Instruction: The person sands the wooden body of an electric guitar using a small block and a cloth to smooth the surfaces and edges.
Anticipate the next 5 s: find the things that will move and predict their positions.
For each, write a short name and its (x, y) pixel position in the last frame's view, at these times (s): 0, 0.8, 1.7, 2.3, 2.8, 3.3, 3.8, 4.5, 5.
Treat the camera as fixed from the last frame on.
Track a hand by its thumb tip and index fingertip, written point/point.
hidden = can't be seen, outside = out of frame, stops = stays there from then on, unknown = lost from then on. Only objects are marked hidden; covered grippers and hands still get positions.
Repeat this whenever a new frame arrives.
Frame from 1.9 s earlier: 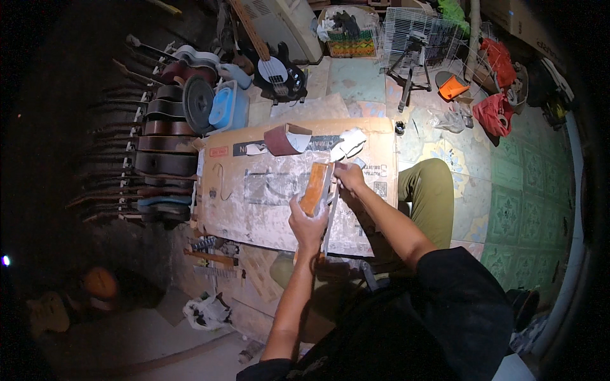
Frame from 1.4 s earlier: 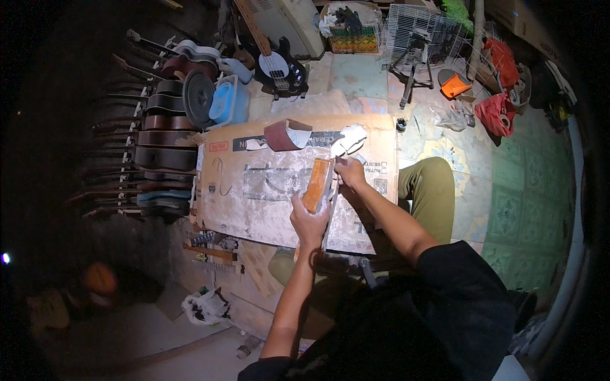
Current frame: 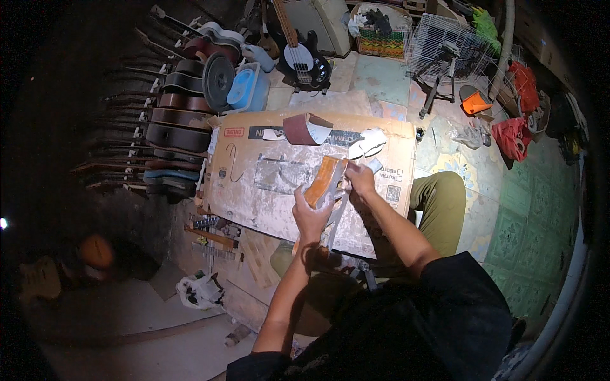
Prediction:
small maroon sandpaper piece: (351, 168) (353, 169) (355, 156) stops
left hand: (331, 196)/(308, 184) (318, 192)/(295, 181) (317, 194)/(291, 185) (320, 193)/(296, 187) (330, 196)/(304, 188) stops

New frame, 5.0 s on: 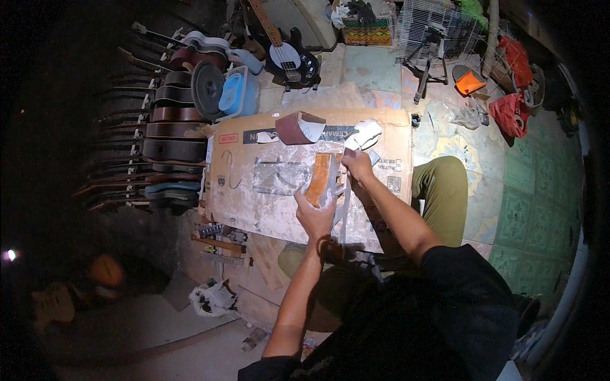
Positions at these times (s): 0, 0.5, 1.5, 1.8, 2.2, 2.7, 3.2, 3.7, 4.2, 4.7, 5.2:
small maroon sandpaper piece: (349, 153) (346, 157) (350, 180) (357, 148) (353, 156) (349, 161) (352, 163) (354, 158) (361, 149) (356, 155) (360, 151)
right hand: (341, 161)/(343, 163) (340, 162)/(343, 164) (355, 183)/(355, 174) (351, 153)/(356, 150) (346, 156)/(354, 153) (346, 157)/(353, 157) (349, 156)/(354, 155) (350, 159)/(356, 161) (358, 148)/(361, 150) (350, 154)/(353, 155) (352, 150)/(354, 153)

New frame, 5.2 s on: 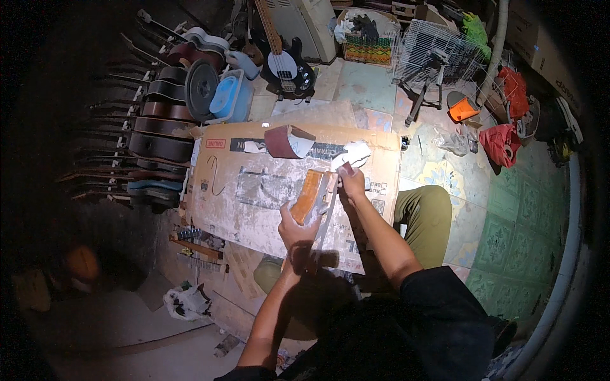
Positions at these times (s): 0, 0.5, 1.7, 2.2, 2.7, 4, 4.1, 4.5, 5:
wooden electric guitar body: (315, 207) (316, 206) (307, 211) (308, 210) (293, 205) (313, 212) (314, 212) (307, 211) (307, 211)
small maroon sandpaper piece: (346, 170) (343, 174) (331, 193) (329, 203) (352, 211) (359, 231) (361, 232) (362, 237) (357, 249)
left hand: (317, 216)/(292, 206) (317, 215)/(293, 204) (309, 207)/(286, 203) (305, 206)/(281, 199) (257, 175)/(258, 180) (334, 173)/(319, 163) (339, 176)/(324, 165) (352, 242)/(351, 230) (355, 259)/(354, 247)
right hand: (339, 167)/(340, 171) (337, 170)/(339, 172) (326, 193)/(334, 190) (329, 215)/(330, 204) (350, 219)/(354, 208) (354, 233)/(354, 230) (355, 235)/(355, 233) (356, 241)/(355, 241) (352, 251)/(356, 250)

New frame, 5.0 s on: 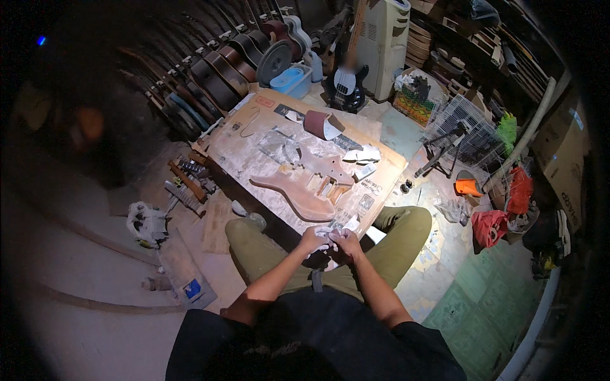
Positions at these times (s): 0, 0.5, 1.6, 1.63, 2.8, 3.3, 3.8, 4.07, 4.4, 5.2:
small maroon sandpaper piece: (334, 234) (336, 236) (333, 235) (332, 235) (337, 229) (339, 246) (351, 238) (349, 236) (350, 213) (348, 205)
small grey sanding block: (365, 171) (365, 171) (366, 170) (365, 170) (332, 240) (335, 251) (345, 243) (344, 240) (344, 211) (343, 200)
left hand: (328, 241)/(332, 232) (333, 243)/(333, 232) (328, 242)/(327, 231) (326, 241)/(326, 231) (326, 235)/(326, 227) (327, 247)/(322, 224) (334, 219)/(324, 195) (332, 226)/(326, 203) (324, 215)/(323, 192) unknown
right hand: (329, 234)/(332, 236) (332, 237)/(342, 236) (371, 179)/(364, 169) (370, 180)/(365, 170) (341, 226)/(332, 224) (346, 238)/(335, 237) (349, 236)/(350, 232) (349, 236)/(349, 230) (348, 218)/(352, 206) (346, 214)/(344, 205)

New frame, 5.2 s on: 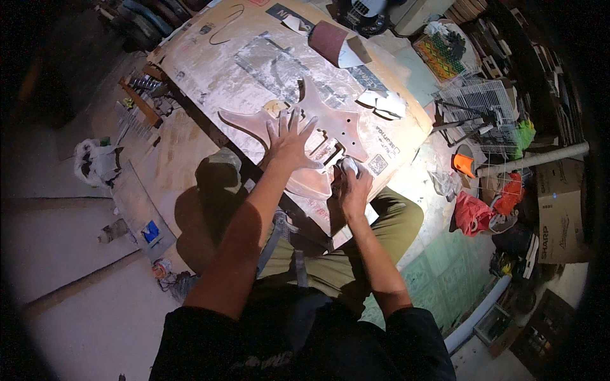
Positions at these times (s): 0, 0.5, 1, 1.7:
small maroon sandpaper piece: (348, 167) (348, 164) (380, 160) (380, 165)
small grey sanding block: (349, 170) (349, 167) (374, 168) (372, 171)
right hand: (343, 178)/(342, 166) (343, 177)/(349, 163) (379, 163)/(378, 158) (381, 166)/(375, 162)

